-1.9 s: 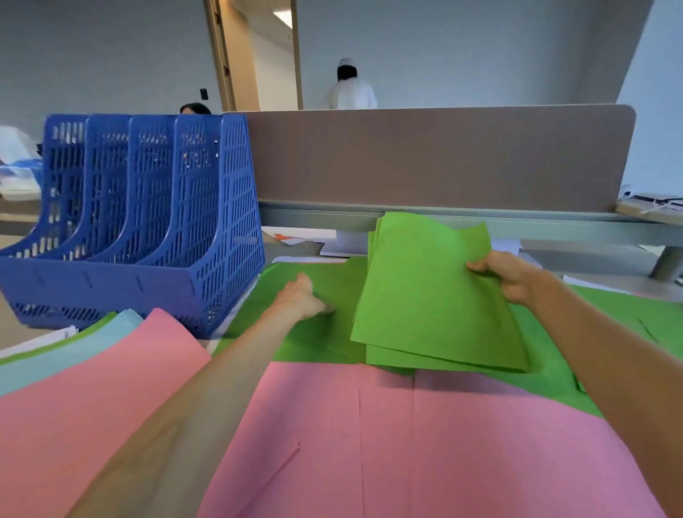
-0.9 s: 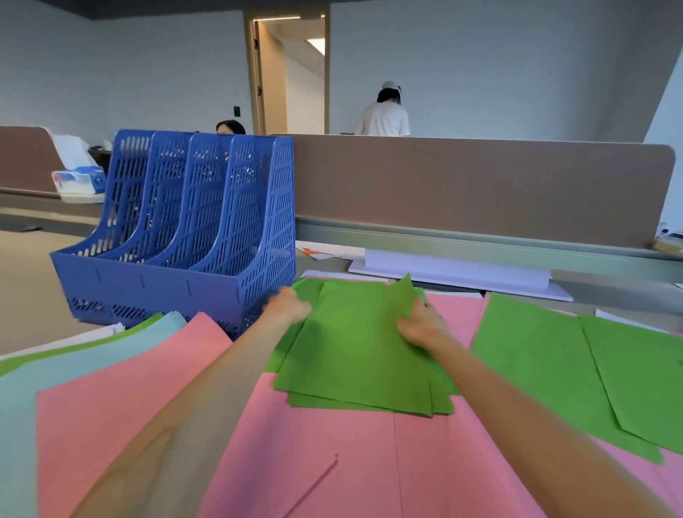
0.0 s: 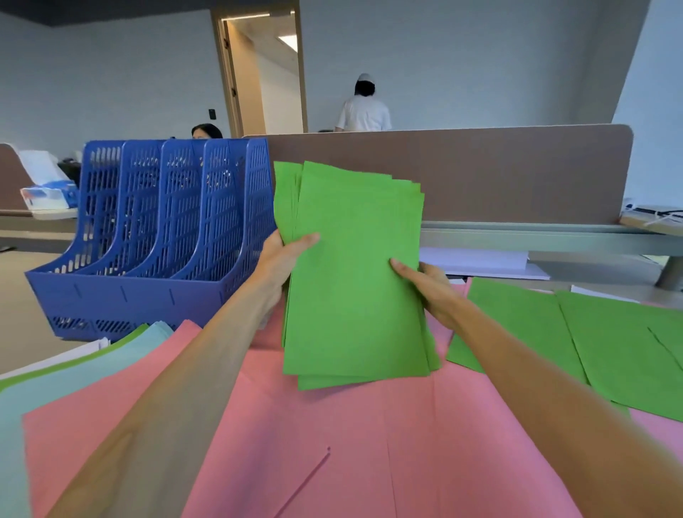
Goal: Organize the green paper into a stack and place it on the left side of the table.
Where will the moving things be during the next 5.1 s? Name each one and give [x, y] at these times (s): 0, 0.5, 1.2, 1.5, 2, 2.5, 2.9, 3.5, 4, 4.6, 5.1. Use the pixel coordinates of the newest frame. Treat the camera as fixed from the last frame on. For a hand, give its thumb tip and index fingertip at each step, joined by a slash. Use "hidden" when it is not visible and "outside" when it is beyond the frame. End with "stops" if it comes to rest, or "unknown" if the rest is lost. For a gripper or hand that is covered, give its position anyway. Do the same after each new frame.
stack of green paper: [355, 276] [445, 257] [568, 307] [630, 353] [539, 352] [551, 359] [571, 364] [592, 371] [616, 380] [596, 267] [586, 192]
left hand: [321, 238]/[311, 226] [399, 237]/[374, 220] [516, 296]/[504, 280] [497, 312]/[461, 293] [493, 318]/[475, 302] [505, 323]/[500, 319] [525, 325]/[510, 320] [544, 339]/[525, 325] [566, 340]/[547, 305] [553, 229]/[515, 193] [508, 171]/[471, 146]
right hand: [389, 265]/[392, 271] [493, 250]/[512, 226] [630, 311]/[640, 277] outside [598, 325]/[611, 316] [633, 319]/[636, 329] [628, 335]/[640, 338] [650, 324]/[663, 341] [661, 333]/[663, 346] [677, 260]/[681, 242] [673, 188]/[682, 179]

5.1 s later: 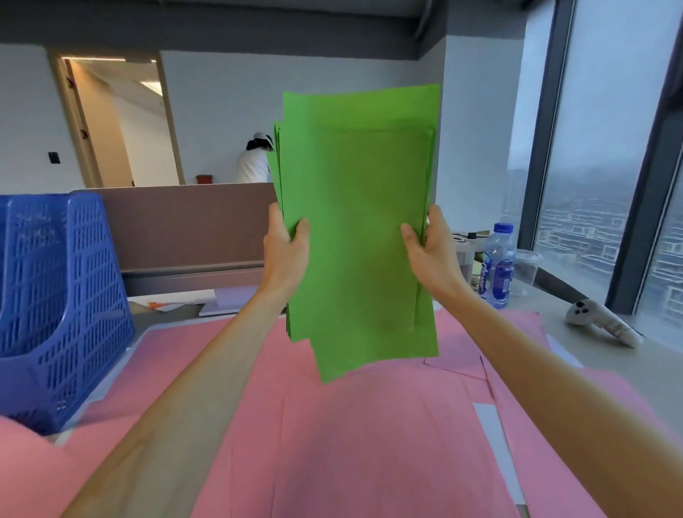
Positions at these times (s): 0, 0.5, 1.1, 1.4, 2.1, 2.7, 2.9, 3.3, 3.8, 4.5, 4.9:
stack of green paper: [360, 230] [402, 270] [369, 258] [364, 276] [366, 278] [364, 274] [356, 267] [315, 256] [44, 437] outside hidden
left hand: [306, 218]/[280, 200] [361, 312]/[374, 264] [337, 277]/[331, 289] [328, 261]/[301, 245] [319, 280]/[321, 288] [326, 284]/[324, 281] [324, 282]/[328, 281] [258, 280]/[265, 276] outside unknown
right hand: [405, 224]/[408, 218] [401, 286]/[401, 274] [392, 271]/[398, 255] [385, 265]/[409, 249] [399, 294]/[395, 285] [389, 294]/[385, 285] [389, 290]/[381, 290] [353, 274]/[349, 279] [127, 406]/[106, 414] outside outside

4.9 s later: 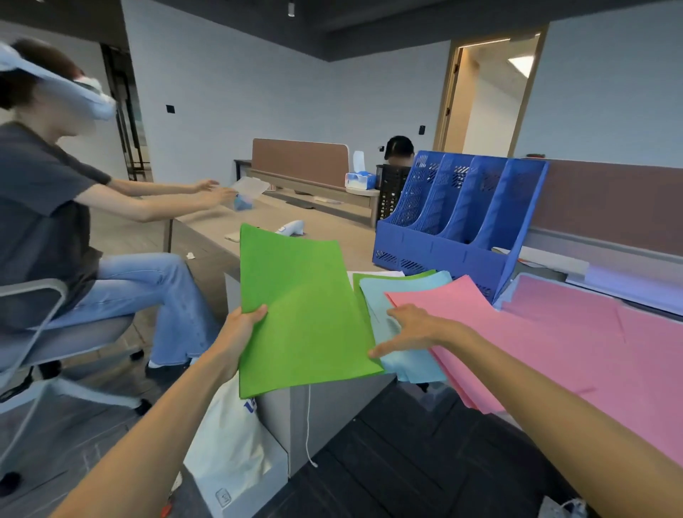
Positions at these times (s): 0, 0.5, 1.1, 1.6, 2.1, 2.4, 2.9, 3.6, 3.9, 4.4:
stack of green paper: [299, 312] [280, 309] [308, 303] [377, 310] [413, 315] [406, 315] [411, 319] [392, 318] stops
light blue paper sheets: [395, 320] [389, 305] [397, 302] [443, 293] [462, 279] [469, 282] [453, 284] [419, 290] [417, 295] [422, 295]
small pile of salmon-pink paper: [480, 336] [480, 336] [493, 336] [527, 360] [537, 360] [542, 363] [530, 367] [513, 330] [522, 337] [533, 347]
left hand: [268, 309]/[271, 307] [244, 305]/[250, 302] [272, 297]/[277, 295] [334, 296]/[339, 296] [375, 302]/[380, 301] [361, 300]/[368, 298] [378, 302]/[383, 302] [379, 300]/[378, 301] [370, 301]/[373, 300] [373, 303]/[373, 304]
right hand: [369, 351]/[389, 311] [390, 365]/[389, 325] [403, 325]/[398, 304] [467, 283]/[465, 276] [489, 273]/[486, 267] [499, 272]/[496, 265] [482, 285]/[476, 278] [438, 318]/[432, 307] [439, 315]/[435, 308] [446, 318]/[442, 311]

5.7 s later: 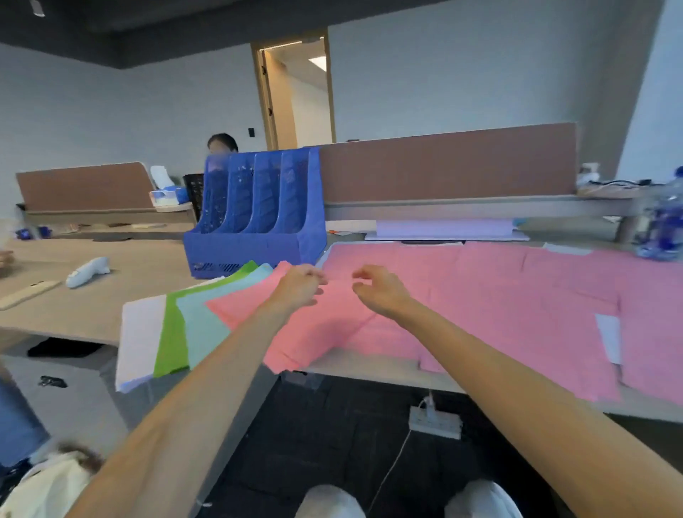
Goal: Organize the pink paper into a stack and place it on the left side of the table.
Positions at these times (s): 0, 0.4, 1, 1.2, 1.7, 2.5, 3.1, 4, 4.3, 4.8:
stack of pink paper: [438, 304] [438, 325] [415, 319] [413, 317] [415, 315] [428, 305] [442, 304] [509, 317] [505, 313] [466, 317]
left hand: [319, 279]/[328, 277] [399, 290]/[395, 287] [402, 271]/[399, 266] [372, 279]/[361, 275] [369, 278]/[358, 274] [370, 268]/[369, 268] [388, 266]/[390, 266] [485, 272]/[464, 272] [484, 274]/[462, 263] [414, 278]/[404, 270]
right hand: [357, 287]/[352, 277] [466, 300]/[472, 304] [463, 286]/[458, 279] [431, 289]/[434, 272] [429, 288]/[426, 275] [447, 280]/[455, 267] [491, 273]/[505, 266] [511, 279]/[524, 277] [516, 275]/[518, 272] [525, 283]/[524, 281]

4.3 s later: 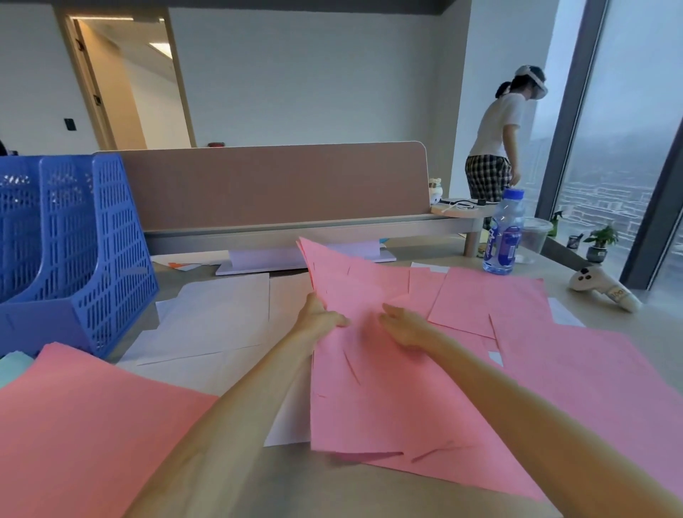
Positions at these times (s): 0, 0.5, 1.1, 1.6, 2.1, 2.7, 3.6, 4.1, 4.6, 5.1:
stack of pink paper: [379, 363] [338, 379] [365, 387] [356, 385] [358, 390] [361, 390] [365, 390] [362, 389] [367, 386] [394, 438]
left hand: [353, 321]/[328, 305] [268, 339]/[257, 324] [318, 336]/[299, 324] [292, 333]/[278, 325] [293, 329]/[277, 330] [285, 333]/[261, 338] [277, 334]/[279, 336] [297, 349]/[292, 341] [309, 339]/[297, 326] [299, 379]/[283, 368]
right hand: [386, 315]/[387, 308] [396, 324]/[394, 318] [384, 311]/[382, 298] [365, 339]/[367, 322] [369, 338]/[377, 314] [401, 323]/[398, 336] [429, 319]/[447, 346] [388, 352]/[401, 322] [394, 333]/[427, 322] [425, 384]/[418, 372]

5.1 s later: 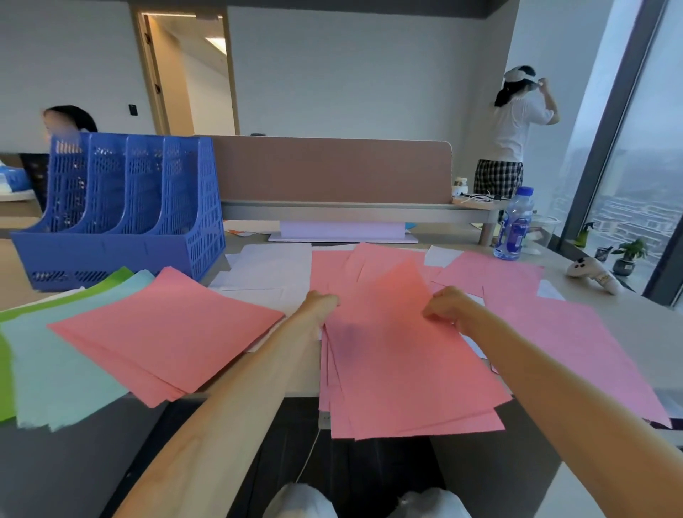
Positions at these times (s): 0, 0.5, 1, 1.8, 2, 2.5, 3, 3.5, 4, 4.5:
stack of pink paper: [403, 352] [410, 332] [394, 300] [375, 290] [365, 298] [346, 246] [320, 214] [347, 174] [361, 208] [388, 200]
left hand: [339, 304]/[326, 300] [344, 299]/[334, 294] [328, 274]/[319, 276] [322, 257]/[325, 252] [325, 259]/[330, 260] [321, 209]/[318, 200] [285, 193]/[280, 183] [310, 173]/[304, 168] [323, 200]/[314, 202] [356, 213]/[351, 188]
right hand: [430, 318]/[426, 311] [429, 300]/[441, 286] [426, 271]/[433, 269] [410, 265]/[410, 265] [391, 265]/[395, 263] [373, 230]/[377, 232] [371, 244]/[371, 249] [378, 188]/[383, 188] [387, 198]/[390, 203] [392, 203]/[396, 195]

